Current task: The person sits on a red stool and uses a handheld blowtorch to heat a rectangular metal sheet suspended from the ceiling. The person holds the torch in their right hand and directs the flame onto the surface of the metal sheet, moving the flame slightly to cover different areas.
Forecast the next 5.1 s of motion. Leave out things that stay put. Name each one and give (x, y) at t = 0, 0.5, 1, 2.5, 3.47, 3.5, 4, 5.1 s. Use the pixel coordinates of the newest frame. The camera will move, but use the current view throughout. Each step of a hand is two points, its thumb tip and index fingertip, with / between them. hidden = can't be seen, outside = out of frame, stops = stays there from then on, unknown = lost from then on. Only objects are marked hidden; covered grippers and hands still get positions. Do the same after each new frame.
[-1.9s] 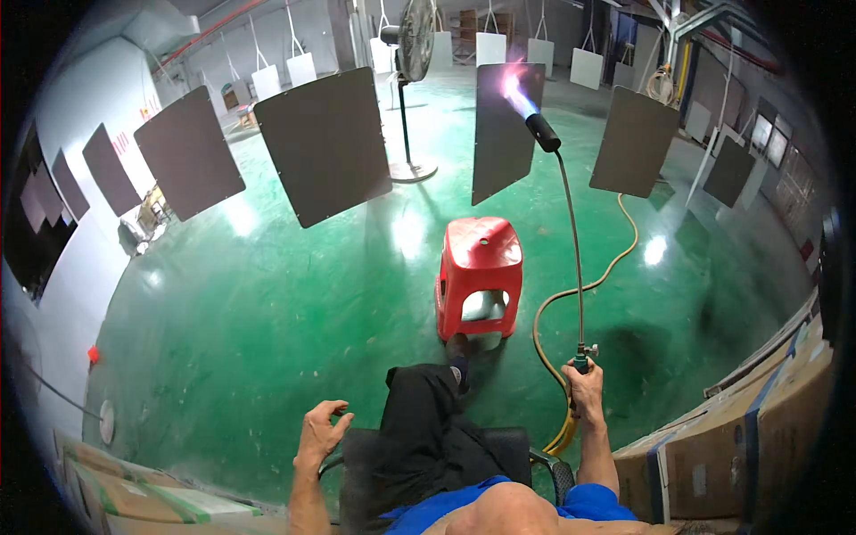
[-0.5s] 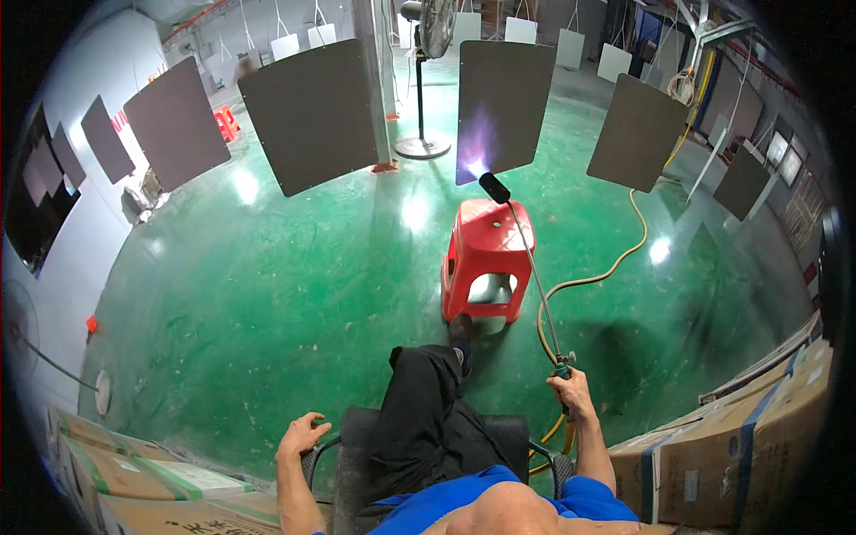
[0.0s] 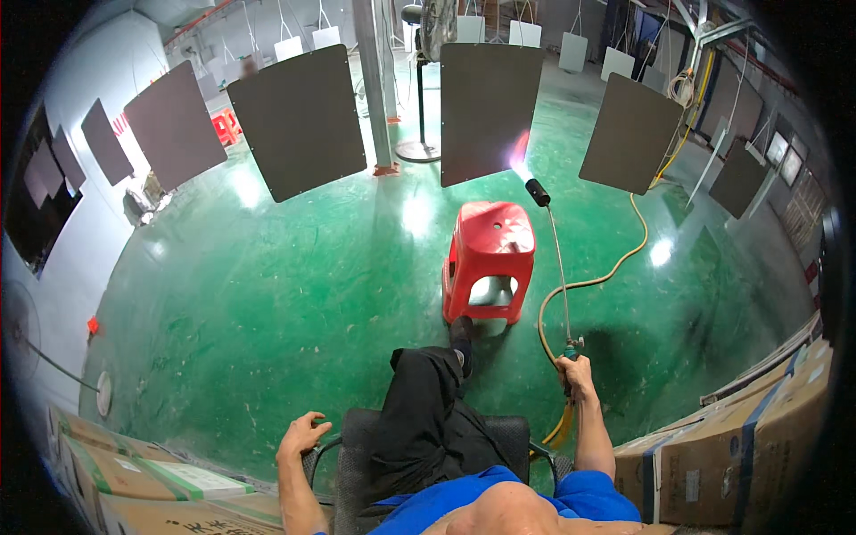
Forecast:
long-wand gas blowtorch: (560, 274) (569, 235) (563, 205) (532, 200) (481, 228) (481, 229) (503, 263) (495, 227)
left hand: (330, 426)/(320, 418) (330, 425)/(321, 415) (331, 423)/(321, 412) (342, 420)/(331, 410) (340, 422)/(330, 412) (341, 421)/(330, 411) (341, 423)/(331, 411) (432, 389)/(426, 367)
right hand: (558, 360)/(562, 365) (566, 324)/(570, 326) (562, 306)/(567, 305) (550, 311)/(554, 311) (530, 342)/(534, 340) (531, 345)/(536, 342) (538, 357)/(542, 356) (531, 340)/(537, 339)

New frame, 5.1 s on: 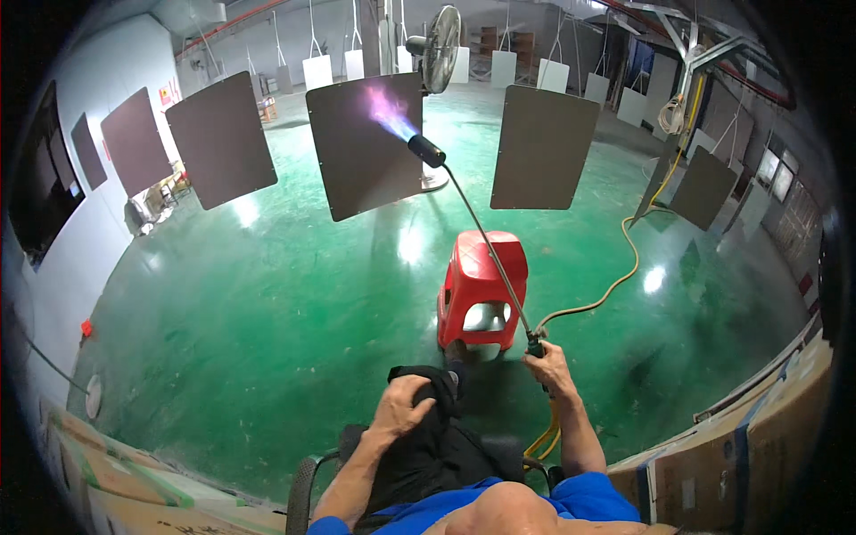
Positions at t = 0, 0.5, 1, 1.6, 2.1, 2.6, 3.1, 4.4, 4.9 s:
long-wand gas blowtorch: (492, 251) (573, 250) (551, 242) (534, 283) (535, 304) (561, 304) (585, 252) (542, 280) (519, 269)
left hand: (430, 403)/(425, 382) (425, 418)/(427, 401) (351, 425)/(343, 412) (329, 419)/(320, 410) (328, 420)/(319, 410) (331, 421)/(322, 411) stops
right hand: (525, 357)/(531, 356) (560, 346)/(565, 347) (555, 343)/(560, 344) (544, 380)/(550, 380) (541, 389)/(549, 391) (556, 389)/(559, 394) (573, 350)/(576, 351) (550, 375)/(557, 375) (534, 369)/(540, 368)

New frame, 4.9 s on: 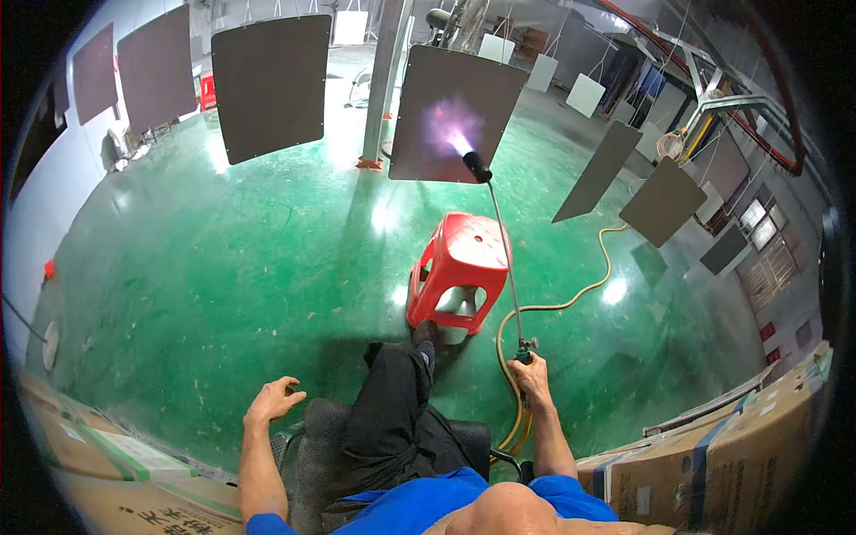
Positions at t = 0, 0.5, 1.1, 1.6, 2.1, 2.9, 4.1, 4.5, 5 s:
long-wand gas blowtorch: (510, 261) (495, 212) (469, 275) (526, 285) (595, 257) (540, 301) (591, 254) (580, 247) (538, 284)
right hand: (510, 362)/(516, 361) (500, 323)/(506, 322) (494, 369)/(502, 368) (524, 386)/(530, 386) (560, 353)/(564, 355) (530, 392)/(534, 393) (563, 331)/(566, 334) (554, 344)/(557, 345) (529, 384)/(534, 384)

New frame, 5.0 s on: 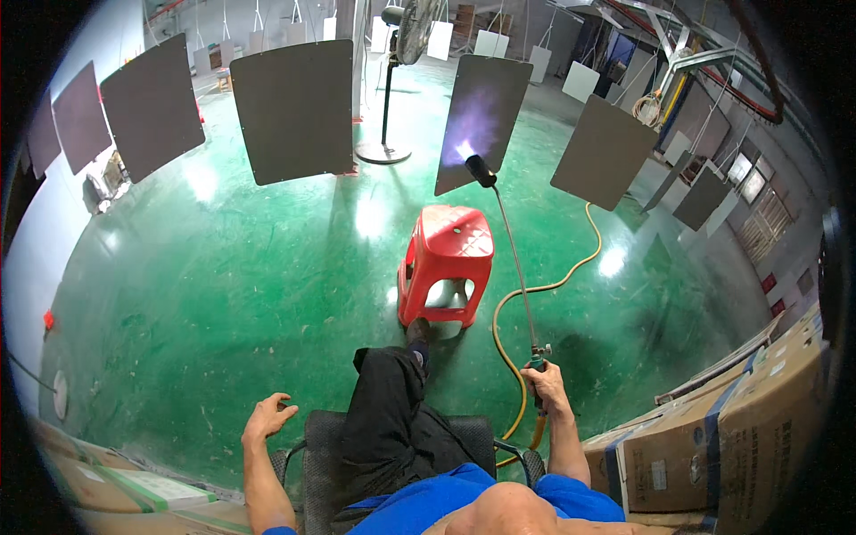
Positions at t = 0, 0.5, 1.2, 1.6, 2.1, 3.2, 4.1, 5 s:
long-wand gas blowtorch: (519, 267) (527, 250) (504, 208) (479, 261) (505, 275) (493, 213) (568, 251) (539, 268)
right hand: (523, 370)/(528, 370) (524, 344)/(528, 344) (514, 323)/(518, 321) (504, 360)/(509, 358) (517, 365)/(522, 367) (513, 326)/(518, 324) (542, 356)/(546, 357) (529, 364)/(533, 365)

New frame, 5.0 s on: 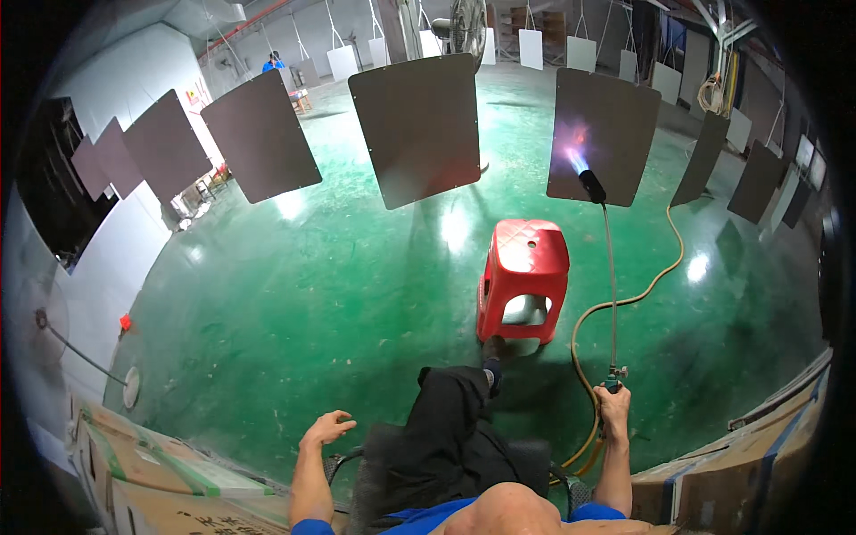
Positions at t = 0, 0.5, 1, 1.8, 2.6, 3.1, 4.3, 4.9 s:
long-wand gas blowtorch: (613, 284) (632, 239) (604, 278) (600, 302) (632, 269) (600, 224) (594, 236) (543, 229)
right hand: (598, 386)/(602, 388) (610, 354)/(615, 355) (595, 377)/(599, 379) (588, 384)/(594, 392) (615, 373)/(620, 375) (602, 341)/(608, 340) (594, 346)/(600, 347) (566, 346)/(575, 345)

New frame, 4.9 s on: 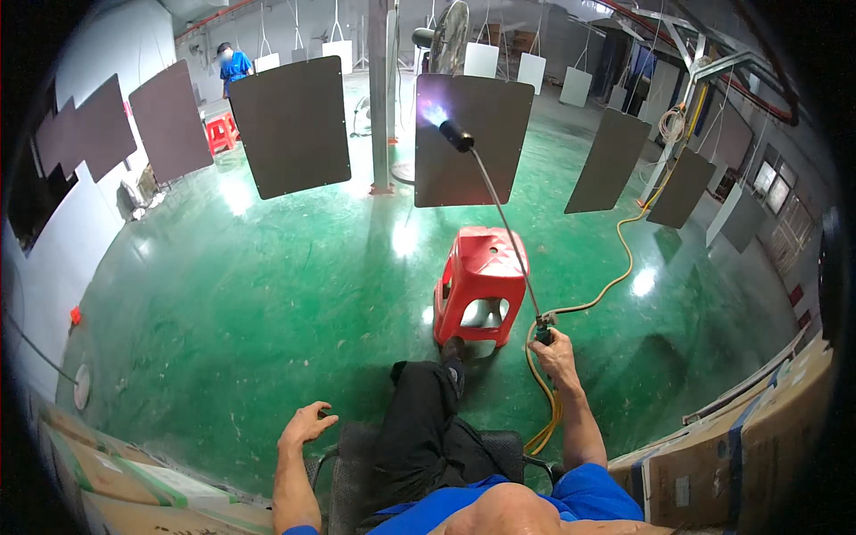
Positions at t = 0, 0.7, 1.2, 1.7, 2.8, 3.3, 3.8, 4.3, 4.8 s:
long-wand gas blowtorch: (511, 234) (491, 284) (526, 299) (553, 252) (600, 247) (566, 288) (559, 302) (576, 300) (601, 273)
right hand: (532, 343)/(539, 341) (520, 375)/(528, 369) (544, 387)/(551, 385) (557, 360)/(563, 360) (580, 345)/(585, 347) (558, 378)/(563, 380) (552, 384)/(557, 387) (562, 375)/(567, 380) (581, 353)/(584, 357)

